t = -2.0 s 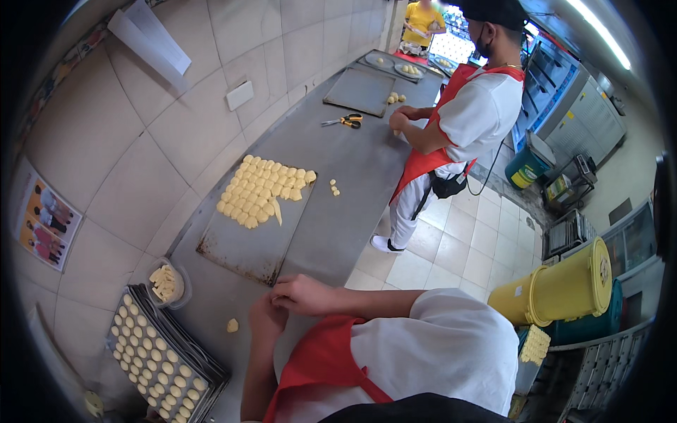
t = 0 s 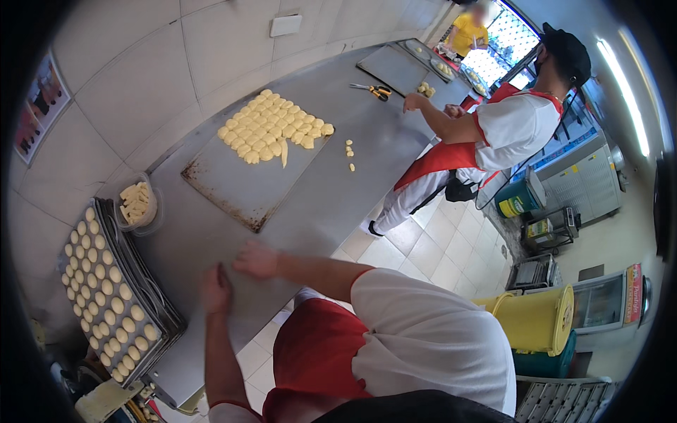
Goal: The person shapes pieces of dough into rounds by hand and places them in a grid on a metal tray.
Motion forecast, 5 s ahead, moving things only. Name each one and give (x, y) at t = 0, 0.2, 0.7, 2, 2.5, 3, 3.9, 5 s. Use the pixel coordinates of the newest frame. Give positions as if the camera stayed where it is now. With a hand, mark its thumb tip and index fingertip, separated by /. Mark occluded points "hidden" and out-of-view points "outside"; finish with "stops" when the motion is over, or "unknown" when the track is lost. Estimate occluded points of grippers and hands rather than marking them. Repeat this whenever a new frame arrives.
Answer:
small dough ball: hidden hidden hidden hidden (204, 300) (59, 270) (65, 270) hidden
small dough ball: hidden hidden hidden hidden (265, 260) (64, 255) (67, 256) hidden
left hand: (225, 277)/(221, 266) (229, 305)/(225, 295) (233, 297)/(230, 291) (230, 280)/(228, 276) (209, 302)/(197, 296) (63, 272)/(56, 265) (60, 275)/(57, 269) (82, 306)/(83, 303)
right hand: (251, 273)/(243, 269) (272, 278)/(268, 274) (271, 287)/(260, 282) (259, 288)/(253, 285) (263, 267)/(254, 262) (69, 259)/(60, 250) (72, 255)/(64, 254) (132, 269)/(136, 267)

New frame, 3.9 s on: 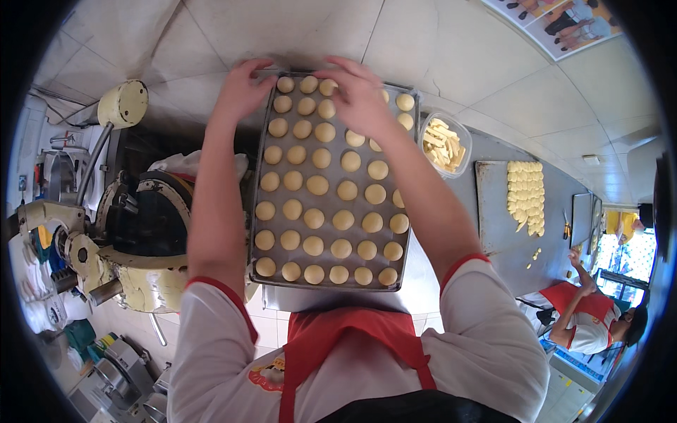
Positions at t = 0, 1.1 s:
metal tray of dough rounds: (333, 185) (330, 168)
left hand: (272, 80)/(268, 67) (242, 123)/(243, 119)
right hand: (338, 95)/(325, 80) (395, 189)/(389, 184)

